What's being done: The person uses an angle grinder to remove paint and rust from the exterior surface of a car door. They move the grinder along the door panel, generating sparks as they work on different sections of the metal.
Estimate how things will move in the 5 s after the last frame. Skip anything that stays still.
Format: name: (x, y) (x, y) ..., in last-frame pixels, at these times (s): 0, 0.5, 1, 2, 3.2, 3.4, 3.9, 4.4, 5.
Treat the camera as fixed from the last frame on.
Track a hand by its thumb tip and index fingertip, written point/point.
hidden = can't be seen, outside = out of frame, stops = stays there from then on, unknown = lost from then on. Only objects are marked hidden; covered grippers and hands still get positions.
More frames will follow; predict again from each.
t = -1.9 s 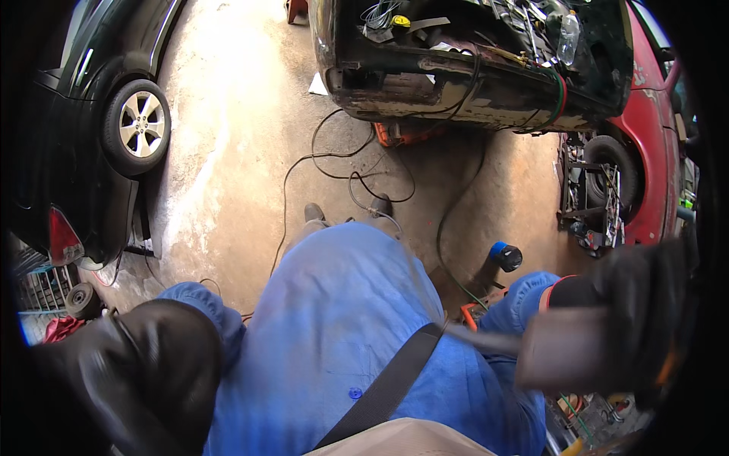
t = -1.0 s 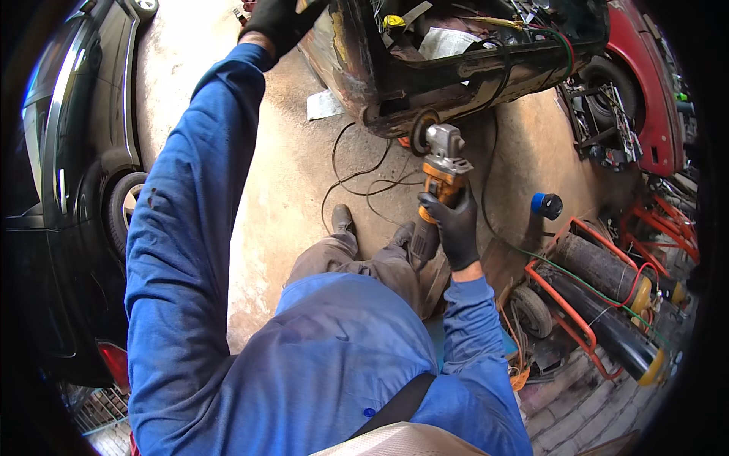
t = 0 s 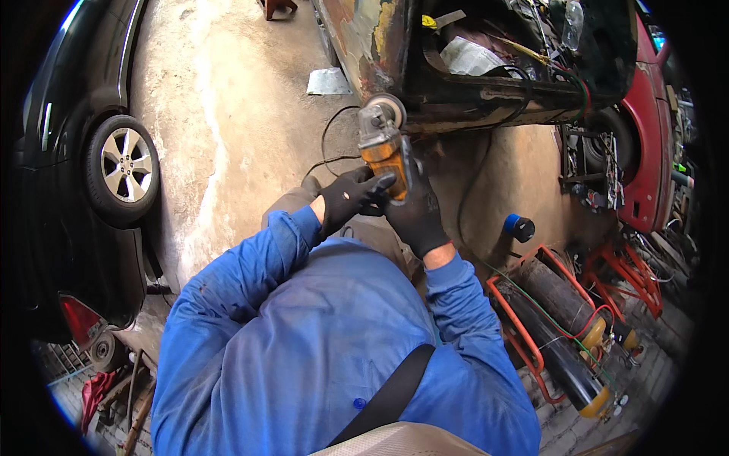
orange and grey angle grinder: (387, 165) (378, 156) (371, 153) (375, 161) (391, 157) (396, 142) (400, 128) (410, 118) (421, 90)
left hand: (391, 175)/(391, 183) (383, 157)/(384, 175) (375, 156)/(378, 173) (382, 166)/(382, 178) (390, 170)/(378, 182) (393, 155)/(385, 165) (399, 146)/(386, 148) (411, 136)/(401, 137) (418, 104)/(408, 114)
right hand: (376, 193)/(405, 139) (373, 183)/(394, 125) (364, 184)/(389, 128) (370, 188)/(396, 135) (374, 183)/(414, 135) (379, 172)/(420, 124) (385, 157)/(427, 110) (395, 148)/(437, 100) (403, 121)/(448, 66)

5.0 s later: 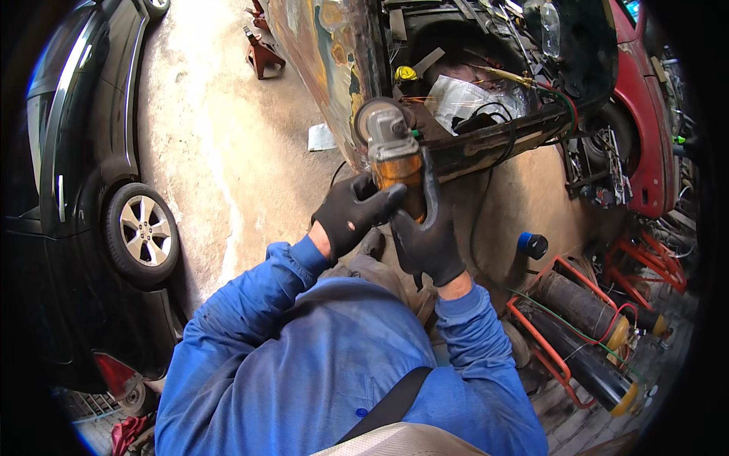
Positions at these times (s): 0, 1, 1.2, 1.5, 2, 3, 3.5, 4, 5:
orange and grey angle grinder: (401, 174) (397, 192) (388, 227) (383, 234) (369, 227) (354, 224) (345, 223) (344, 219) (352, 220)
left hand: (399, 191)/(394, 195) (394, 208)/(394, 209) (385, 242)/(379, 243) (381, 247)/(375, 254) (364, 237)/(363, 243) (351, 233)/(353, 238) (337, 230)/(343, 233) (333, 225)/(330, 225) (342, 228)/(332, 228)
right hand: (388, 209)/(424, 145) (387, 225)/(419, 166) (380, 252)/(406, 203) (372, 263)/(403, 216) (356, 251)/(389, 208) (342, 248)/(378, 210) (328, 236)/(373, 215) (326, 217)/(375, 219) (333, 216)/(378, 218)

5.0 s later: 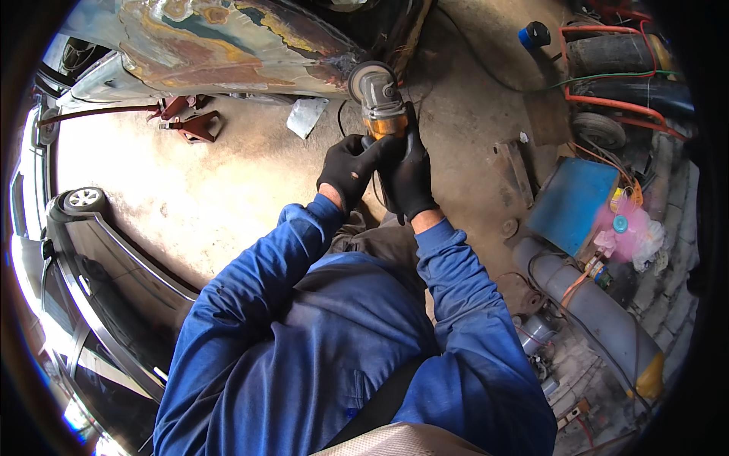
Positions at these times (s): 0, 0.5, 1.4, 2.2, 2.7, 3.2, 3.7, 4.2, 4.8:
orange and grey angle grinder: (386, 128) (386, 115) (341, 94) (398, 110) (411, 109) (403, 99) (396, 95) (384, 129) (380, 135)
left hand: (386, 141)/(379, 153) (385, 127)/(377, 142) (326, 105)/(333, 97) (401, 127)/(380, 123) (403, 141)/(397, 130) (367, 177)/(360, 167) (381, 171)/(379, 164) (383, 144)/(378, 136) (383, 146)/(378, 141)
right hand: (368, 140)/(405, 105) (367, 133)/(406, 89) (314, 114)/(370, 60) (390, 109)/(389, 99) (390, 116)/(413, 95) (383, 111)/(414, 69) (382, 119)/(397, 72) (368, 143)/(386, 107) (367, 141)/(387, 110)

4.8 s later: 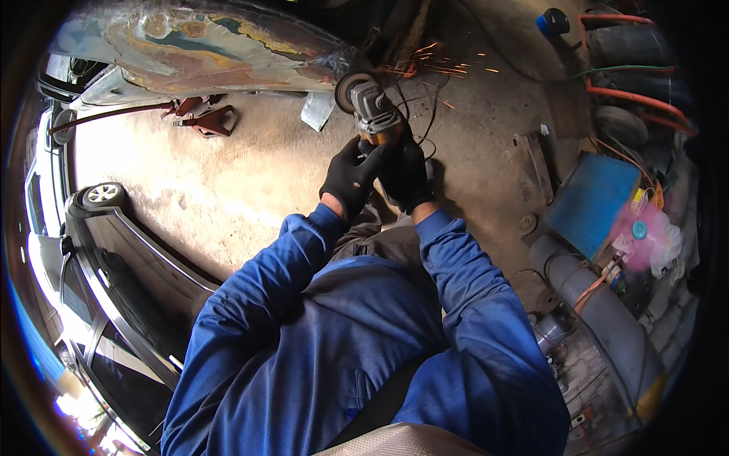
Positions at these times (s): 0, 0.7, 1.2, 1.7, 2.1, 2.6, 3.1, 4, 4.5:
orange and grey angle grinder: (382, 133) (379, 127) (382, 128) (366, 143) (369, 140) (367, 138) (360, 131) (363, 109) (285, 33)
left hand: (383, 146)/(380, 139) (391, 141)/(371, 130) (393, 150)/(369, 127) (373, 159)/(367, 148) (371, 154)/(371, 141) (370, 152)/(373, 143) (364, 145)/(371, 136) (369, 130)/(368, 125) (286, 51)/(300, 62)
right hand: (367, 141)/(389, 106) (368, 127)/(372, 121) (383, 121)/(376, 119) (347, 149)/(376, 123) (355, 146)/(382, 111) (356, 146)/(384, 105) (357, 143)/(377, 97) (339, 127)/(375, 84) (264, 63)/(294, 25)

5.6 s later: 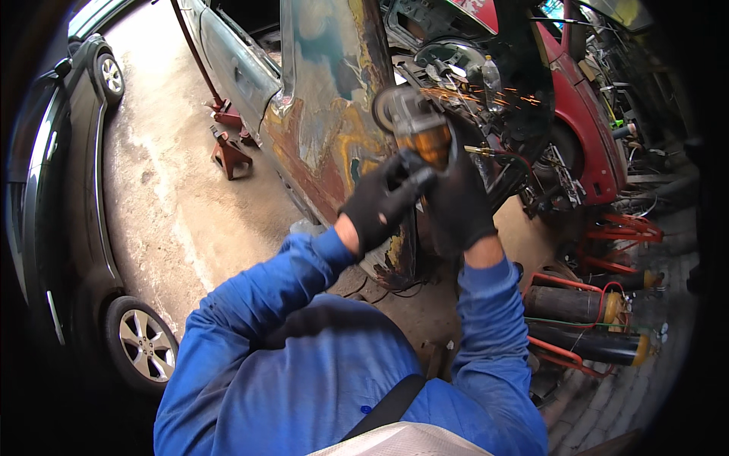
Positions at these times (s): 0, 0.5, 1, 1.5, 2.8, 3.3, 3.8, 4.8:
orange and grey angle grinder: (427, 145) (433, 171) (434, 185) (431, 139) outside (421, 4) outside outside
left hand: (425, 178)/(424, 177) (435, 199)/(432, 184) (433, 218)/(432, 203) (434, 167)/(436, 149) outside outside/(420, 5) outside outside
right hand: (406, 161)/(428, 131) (427, 167)/(430, 151) (427, 183)/(431, 172) (415, 132)/(427, 115) outside outside outside outside

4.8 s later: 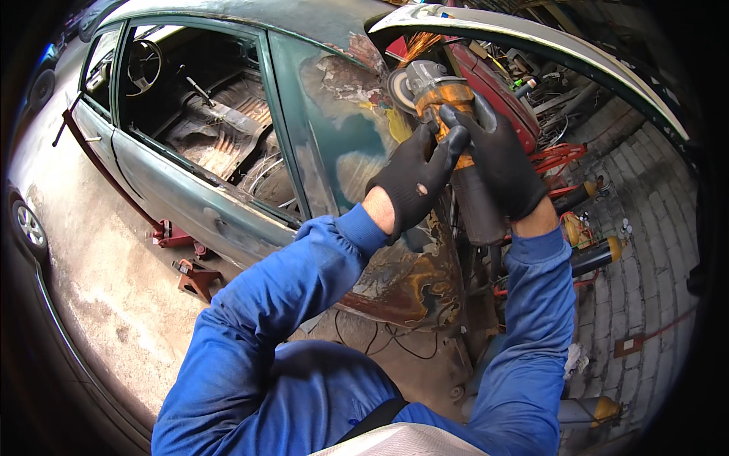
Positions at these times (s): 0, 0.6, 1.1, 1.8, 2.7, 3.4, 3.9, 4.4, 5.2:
orange and grey angle grinder: (454, 131) (454, 126) (454, 128) (449, 144) (410, 153) (448, 131) (479, 233) (475, 159) (494, 301)
left hand: (460, 131)/(449, 131) (459, 150)/(454, 138) (469, 147)/(454, 140) (431, 173)/(434, 144) (396, 174)/(415, 165) (449, 139)/(445, 138) (483, 234)/(474, 231) (467, 138)/(449, 142) (499, 301)/(479, 310)
right hand: (446, 110)/(440, 96) (444, 113)/(444, 94) (458, 135)/(446, 101) (429, 139)/(454, 96) (386, 149)/(412, 103) (444, 134)/(442, 96) (480, 235)/(482, 200) (470, 146)/(460, 104) (490, 309)/(491, 277)

